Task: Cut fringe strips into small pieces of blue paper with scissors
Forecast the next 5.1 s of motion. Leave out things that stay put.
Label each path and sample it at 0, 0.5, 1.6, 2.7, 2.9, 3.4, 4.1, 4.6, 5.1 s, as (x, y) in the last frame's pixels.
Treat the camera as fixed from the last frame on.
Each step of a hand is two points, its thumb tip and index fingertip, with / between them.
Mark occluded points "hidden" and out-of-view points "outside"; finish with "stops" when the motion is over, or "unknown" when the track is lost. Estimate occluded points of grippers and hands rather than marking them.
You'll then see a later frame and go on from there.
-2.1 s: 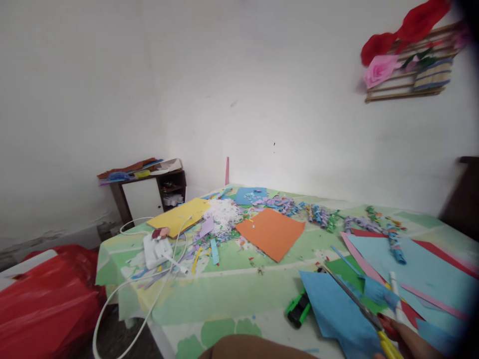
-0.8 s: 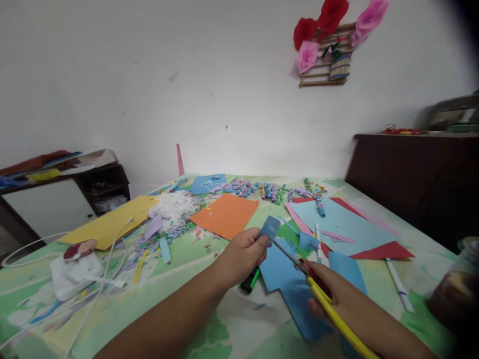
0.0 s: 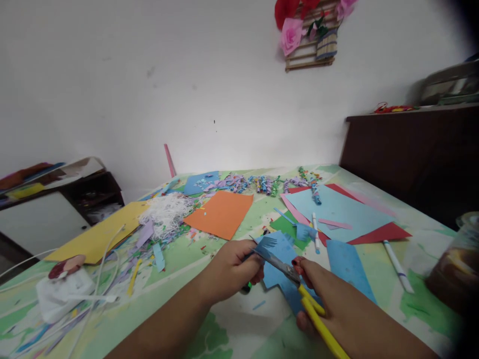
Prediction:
yellow-handled scissors: (302, 287) (298, 290) (300, 291) (305, 277) (305, 281) (300, 287) (303, 298) (302, 286) (300, 298)
small fringed blue paper strip: (263, 249) (258, 255) (257, 260) (247, 237) (245, 236) (262, 254) (263, 267) (250, 244) (255, 267)
left hand: (264, 257)/(259, 279) (262, 268)/(266, 275) (265, 269)/(257, 290) (251, 244)/(252, 256) (249, 241)/(249, 255) (261, 265)/(255, 280) (264, 280)/(259, 296) (255, 249)/(249, 269) (256, 275)/(258, 296)
right hand: (299, 315)/(290, 272) (295, 316)/(293, 284) (294, 317)/(290, 276) (304, 303)/(296, 262) (304, 306)/(293, 265) (301, 317)/(288, 275) (295, 331)/(296, 297) (302, 315)/(289, 270) (304, 332)/(287, 278)

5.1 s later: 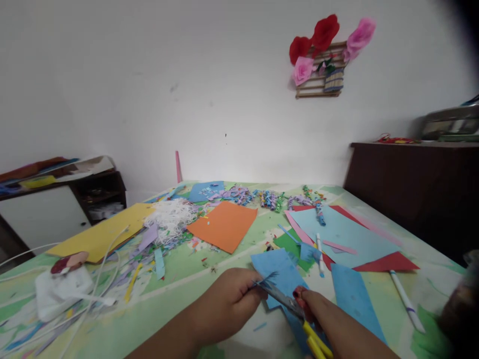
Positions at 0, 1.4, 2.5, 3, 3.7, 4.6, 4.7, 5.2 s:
yellow-handled scissors: (305, 322) (304, 334) (302, 323) (300, 328) (299, 328) (300, 322) (299, 323) (298, 329)
small fringed blue paper strip: (262, 282) (263, 291) (262, 282) (259, 285) (263, 285) (258, 272) (258, 276) (263, 284)
left hand: (263, 291)/(264, 313) (260, 298)/(266, 320) (262, 292)/(261, 308) (255, 300)/(257, 323) (265, 295)/(260, 313) (256, 278)/(252, 301) (256, 286)/(257, 307) (256, 299)/(261, 313)
right hand: outside/(291, 299) outside/(286, 299) (303, 356)/(288, 299) outside/(285, 306) outside/(286, 318) (297, 350)/(286, 294) (300, 355)/(285, 298) outside/(287, 325)

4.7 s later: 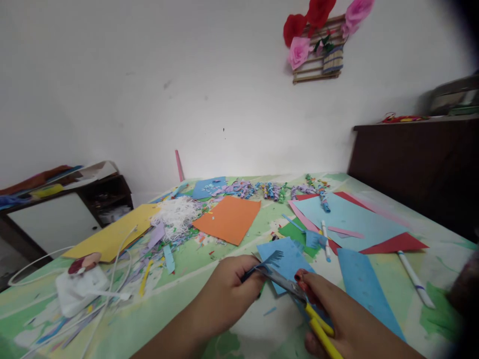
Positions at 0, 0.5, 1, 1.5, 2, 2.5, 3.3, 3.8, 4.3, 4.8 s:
small fringed blue paper strip: (264, 264) (270, 271) (268, 273) (265, 267) (270, 269) (267, 267) (268, 272) (271, 287) (262, 269) (270, 273)
left hand: (263, 274)/(264, 293) (264, 286)/(270, 298) (265, 286)/(267, 306) (263, 284)/(260, 300) (268, 280)/(270, 298) (263, 285)/(262, 296) (267, 293)/(267, 309) (269, 294)/(270, 318) (260, 279)/(258, 299) (266, 288)/(266, 308)
right hand: (310, 335)/(292, 284) (307, 345)/(296, 308) (306, 343)/(295, 304) (313, 346)/(291, 288) (309, 343)/(295, 311) (305, 340)/(290, 292) (305, 343)/(287, 290) (307, 340)/(292, 293) (306, 342)/(287, 289) (309, 343)/(288, 292)

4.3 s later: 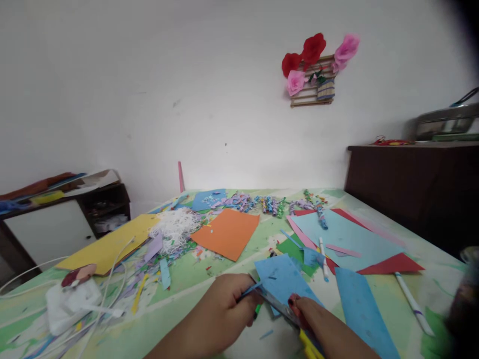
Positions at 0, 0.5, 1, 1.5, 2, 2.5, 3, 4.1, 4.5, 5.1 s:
yellow-handled scissors: (301, 329) (302, 337) (301, 338) (299, 337) (301, 340) (304, 342) (302, 337) (301, 340) (301, 339) (303, 329)
small fringed blue paper strip: (258, 285) (266, 290) (260, 291) (259, 285) (264, 293) (268, 302) (259, 291) (266, 286) stops
left hand: (256, 296)/(253, 317) (262, 305)/(261, 326) (254, 308)/(258, 327) (258, 304)/(260, 322) (261, 314)/(259, 330) (263, 316)/(257, 344) (254, 301)/(257, 322) (264, 303)/(266, 321) (262, 304)/(263, 328) (263, 311)/(263, 334)
right hand: outside/(283, 309) outside/(284, 312) outside/(281, 319) outside/(283, 308) outside/(282, 309) outside/(287, 319) outside/(284, 307) outside/(287, 338) outside/(292, 348) (300, 348)/(292, 314)

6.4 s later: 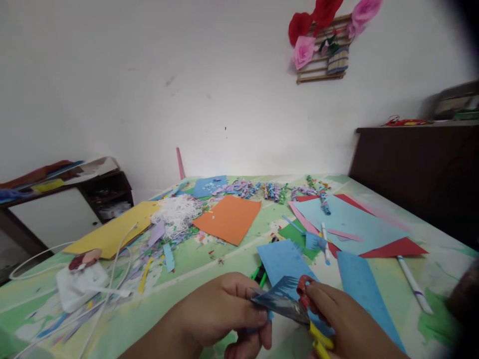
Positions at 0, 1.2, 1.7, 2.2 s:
yellow-handled scissors: (311, 325) (310, 323) (305, 318) (306, 316)
small fringed blue paper strip: (275, 294) (276, 287) (264, 272) (275, 265)
left hand: (273, 311)/(267, 345) (273, 303)/(271, 333) (265, 286)/(260, 306) (273, 283)/(273, 303)
right hand: (302, 354)/(292, 304) (302, 353)/(295, 307) (301, 354)/(285, 304) (310, 350)/(290, 317)

